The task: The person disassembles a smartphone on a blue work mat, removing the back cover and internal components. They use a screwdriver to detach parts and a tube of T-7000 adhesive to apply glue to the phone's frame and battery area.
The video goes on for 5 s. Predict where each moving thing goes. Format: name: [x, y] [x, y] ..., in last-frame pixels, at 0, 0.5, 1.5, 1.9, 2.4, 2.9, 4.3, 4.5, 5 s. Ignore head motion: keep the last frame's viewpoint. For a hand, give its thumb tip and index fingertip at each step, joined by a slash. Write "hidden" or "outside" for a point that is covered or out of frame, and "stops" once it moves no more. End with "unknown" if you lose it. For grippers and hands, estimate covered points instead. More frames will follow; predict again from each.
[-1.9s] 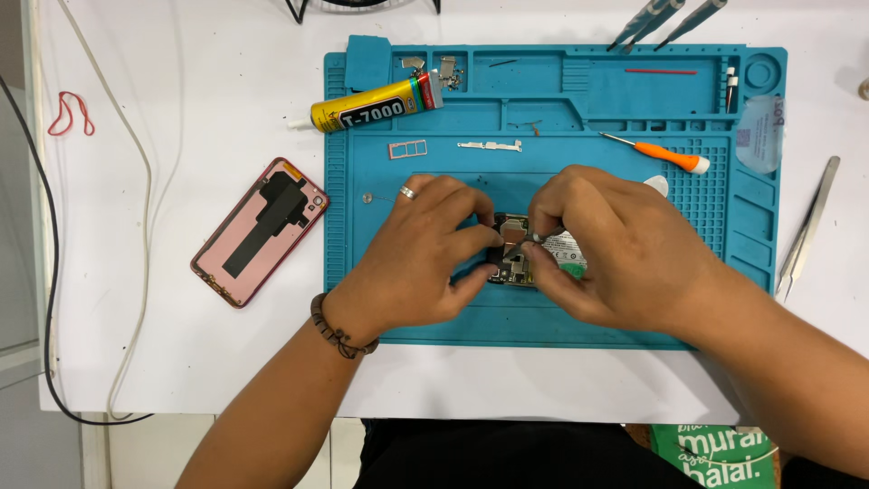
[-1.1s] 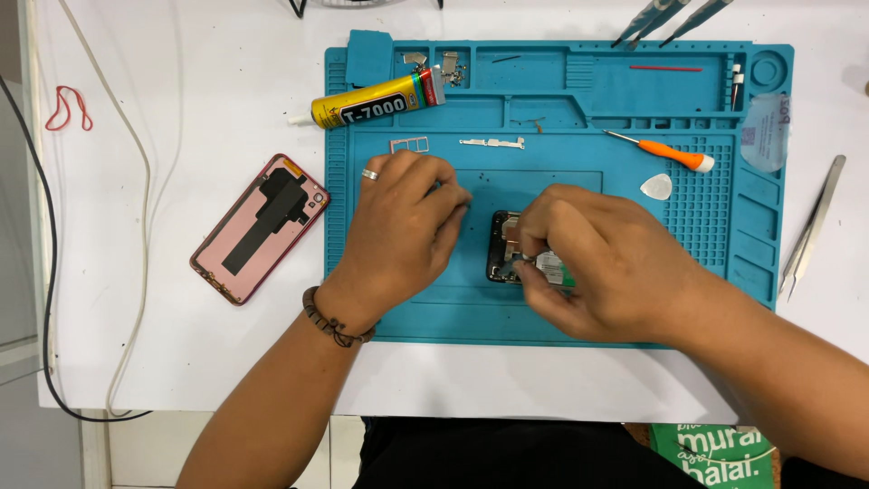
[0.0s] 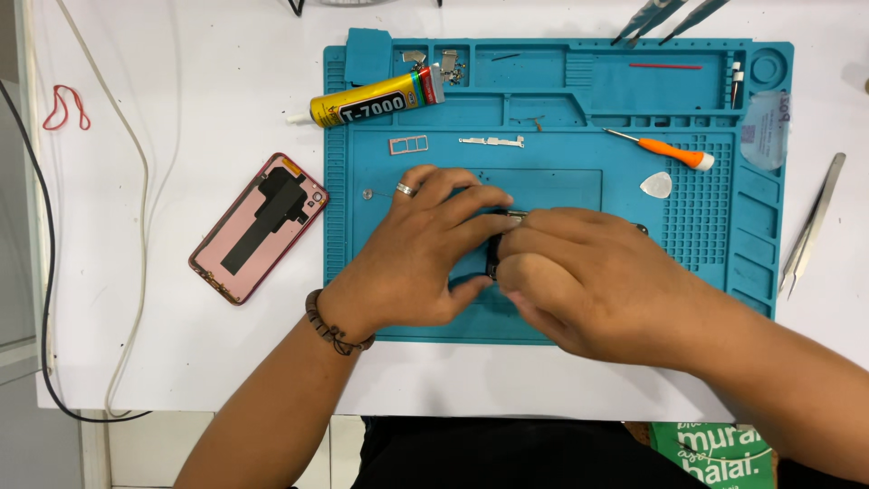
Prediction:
left hand: [492, 285]/[516, 226] [495, 280]/[516, 230] [503, 278]/[517, 230] [503, 279]/[517, 228] [496, 284]/[516, 231] [494, 238]/[473, 245] [493, 281]/[514, 225] [492, 280]/[515, 224] [498, 284]/[519, 227]
right hand: [509, 277]/[521, 281] [515, 286]/[512, 274] [490, 281]/[534, 268] [493, 277]/[530, 269] [501, 273]/[528, 260] [520, 238]/[570, 232] [537, 275]/[566, 298] [521, 294]/[569, 303] [528, 295]/[529, 306]

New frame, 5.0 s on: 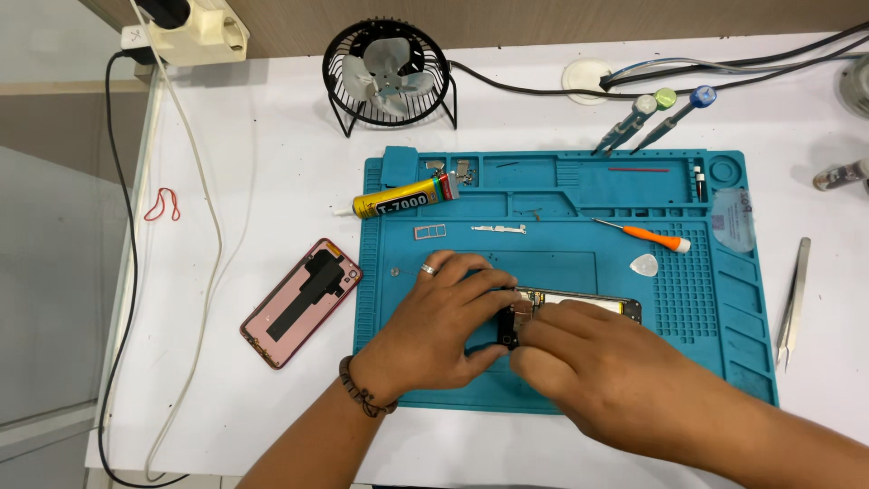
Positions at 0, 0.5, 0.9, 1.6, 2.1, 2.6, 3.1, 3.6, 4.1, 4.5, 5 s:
silver precision screwdriver: hidden hidden hidden hidden hidden [544, 338] [575, 321] [577, 285] [573, 287] [576, 290] [567, 300]
left hand: [508, 351]/[524, 300] [504, 354]/[518, 301] [502, 353]/[516, 303] [504, 349]/[518, 296] [504, 348]/[518, 300] [503, 350]/[518, 302] [513, 325]/[514, 319] [473, 277]/[473, 281] [513, 351]/[506, 280] [519, 344]/[508, 283] [475, 279]/[474, 286]
right hand: [532, 357]/[533, 367] [525, 351]/[540, 345] [521, 354]/[541, 349] [516, 367]/[550, 335] [528, 354]/[555, 342] [535, 351]/[557, 338] [557, 327]/[595, 329] [564, 289]/[595, 279] [558, 291]/[592, 279] [561, 296]/[598, 283] [560, 301]/[590, 291]

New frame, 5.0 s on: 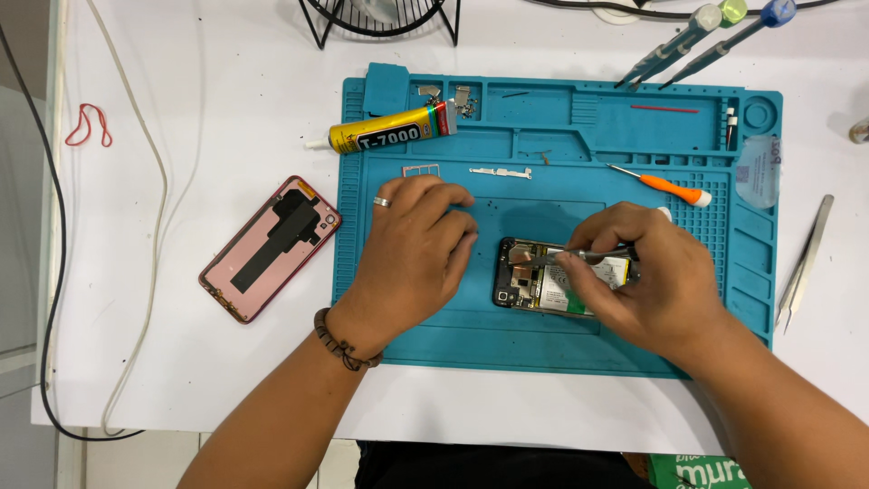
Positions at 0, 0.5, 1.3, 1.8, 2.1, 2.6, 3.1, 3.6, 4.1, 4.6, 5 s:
silver precision screwdriver: [576, 257] [569, 257] [594, 243] [613, 222] [608, 224] [618, 221] [613, 222] [615, 222] [629, 214] stops
black plastic motherboard cover: [504, 269] [504, 269] [504, 269] [505, 268] [497, 260] [482, 215] [485, 213] stops
left hand: [472, 230]/[470, 237] [489, 251]/[491, 227] [508, 310]/[522, 249] [504, 282]/[527, 251] [498, 277]/[528, 243] [456, 221]/[488, 219] [456, 229]/[476, 243] [452, 234]/[474, 240] [464, 228]/[488, 221] [465, 230]/[492, 215] [462, 235]/[496, 229]
right hand: [566, 258]/[604, 248] [559, 261]/[596, 251] [582, 242]/[625, 231] [611, 212]/[654, 203] [607, 216]/[647, 204] [615, 210]/[660, 200] [604, 214]/[648, 202] [610, 217]/[651, 202] [620, 204]/[666, 194] [631, 198]/[676, 184] [626, 199]/[671, 188]

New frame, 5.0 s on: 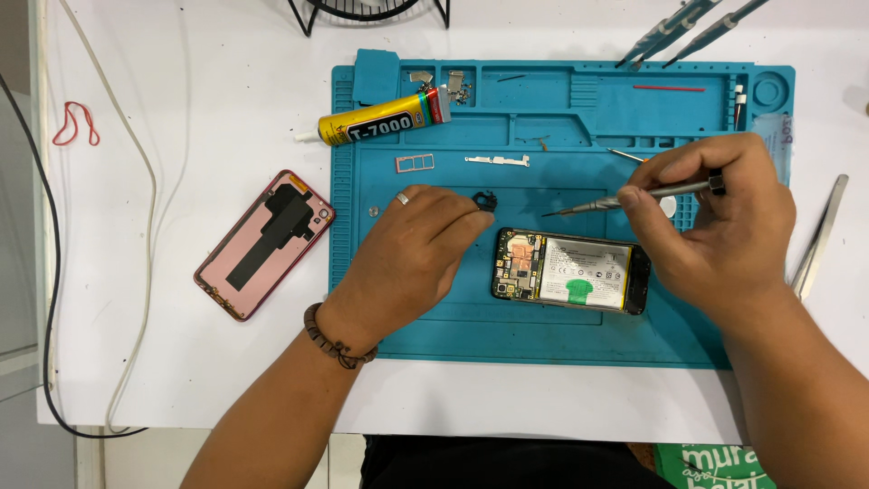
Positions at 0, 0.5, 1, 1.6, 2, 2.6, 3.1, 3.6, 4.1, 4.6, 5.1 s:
opened smartphone body with battery: [570, 270] [570, 270] [570, 270] [568, 262] [540, 248] [531, 263] [533, 274] [533, 272] [530, 267] [536, 276] [542, 284]
silver precision screwdriver: [634, 198] [621, 178] [591, 194] [594, 182] stops
black plastic motherboard cover: [482, 202] [456, 185] [427, 176] [432, 171] stops
phone motherboard with copper shield: [519, 265] [519, 265] [519, 265] [521, 250] [510, 216] [532, 217] [535, 225] [536, 225] [531, 219] [539, 230] [545, 237]
left hand: [457, 229]/[491, 221] [442, 193]/[446, 185] [410, 175]/[412, 174] [471, 218]/[464, 189] [521, 264]/[521, 210] [524, 265]/[537, 219] [529, 278]/[535, 245] [523, 274]/[537, 236] [522, 273]/[534, 237] [527, 280]/[539, 243] [537, 293]/[540, 268]
right hand: [627, 187]/[674, 174] [620, 186]/[645, 180] [589, 210]/[593, 191] [561, 307]/[564, 223] [518, 296]/[567, 201] [561, 245]/[559, 233] [560, 248]/[561, 242] [576, 241]/[577, 238] [563, 239]/[570, 233] [574, 256]/[576, 250] [543, 263]/[552, 259]

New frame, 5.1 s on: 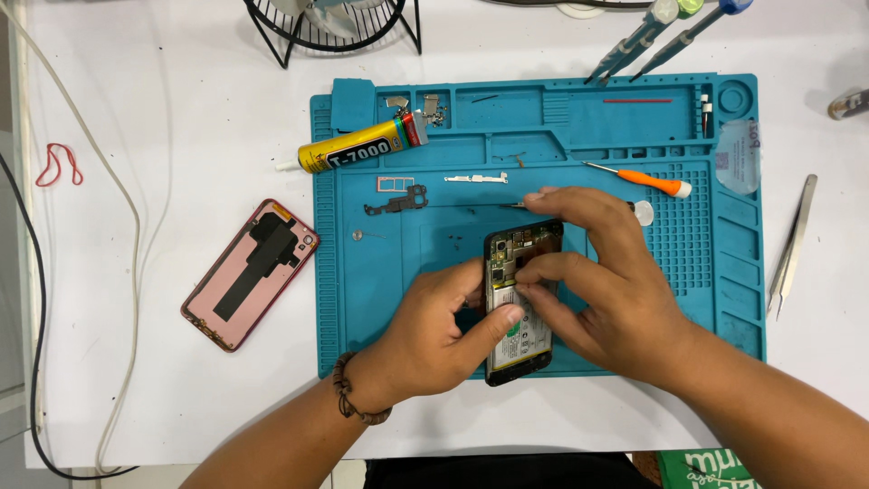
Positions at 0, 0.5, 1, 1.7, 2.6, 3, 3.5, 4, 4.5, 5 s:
opened smartphone body with battery: [520, 302] [522, 303] [515, 292] [508, 288] [451, 261] [439, 254] [466, 271] [495, 287] [499, 293] [498, 294]
phone motherboard with copper shield: [520, 255] [522, 259] [516, 249] [510, 245] [447, 210] [433, 203] [467, 225] [500, 241] [505, 250] [504, 250]
thin metal pry pick: [642, 213] [642, 213] [642, 213] [642, 213] [642, 213] [646, 219] [643, 216] [569, 253] [550, 259] [548, 261]
left hand: [516, 311]/[519, 285] [520, 315]/[521, 294] [507, 301]/[518, 260] [502, 299]/[513, 257] [439, 258]/[452, 227] [432, 247]/[441, 208] [462, 265]/[472, 229] [494, 286]/[503, 245] [500, 295]/[507, 249] [497, 294]/[507, 252]
right hand: [520, 281]/[528, 276] [519, 283]/[527, 282] [552, 266]/[563, 261] [538, 255]/[548, 250] [658, 171]/[684, 155] [656, 226]/[653, 209] [650, 220]/[664, 202] [581, 256]/[578, 241] [561, 258]/[559, 244] [557, 259]/[552, 242]

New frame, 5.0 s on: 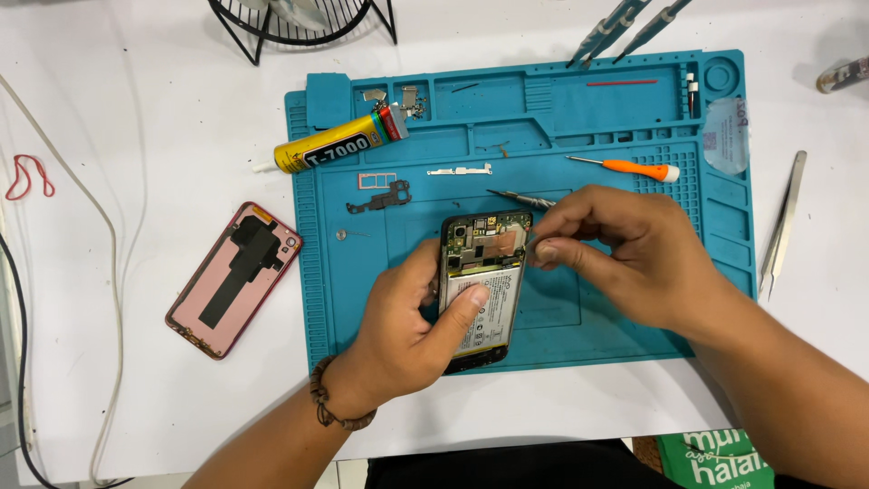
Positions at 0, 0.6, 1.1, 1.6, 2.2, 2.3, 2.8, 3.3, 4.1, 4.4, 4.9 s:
opened smartphone body with battery: [482, 289] [485, 291] [490, 295] [493, 298] [492, 298] [491, 298] [485, 296] [483, 298] [417, 265] [376, 230] [405, 246]
phone motherboard with copper shield: [486, 244] [490, 246] [499, 250] [503, 254] [505, 261] [503, 262] [499, 258] [496, 258] [539, 282] [512, 298] [492, 312]
thin metal pry pick: [534, 253] [542, 238] [549, 230] [552, 238] [557, 252] [557, 253] [558, 226] [546, 239] [530, 256] stops
left hand: [480, 290]/[489, 246] [483, 291]/[492, 249] [489, 294]/[498, 253] [489, 295]/[499, 260] [487, 293]/[494, 258] [487, 293]/[492, 249] [480, 295]/[477, 234] [483, 296]/[477, 231] [403, 266]/[364, 185] [364, 245]/[321, 198] [401, 252]/[375, 213]
right hand: [542, 251]/[536, 233] [558, 239]/[560, 221] [559, 225]/[566, 210] [563, 230]/[558, 226] [566, 239]/[553, 235] [565, 242]/[554, 238] [571, 219]/[561, 213] [563, 253]/[547, 233] [572, 276]/[565, 280] [534, 288]/[531, 270] [508, 174]/[509, 148]

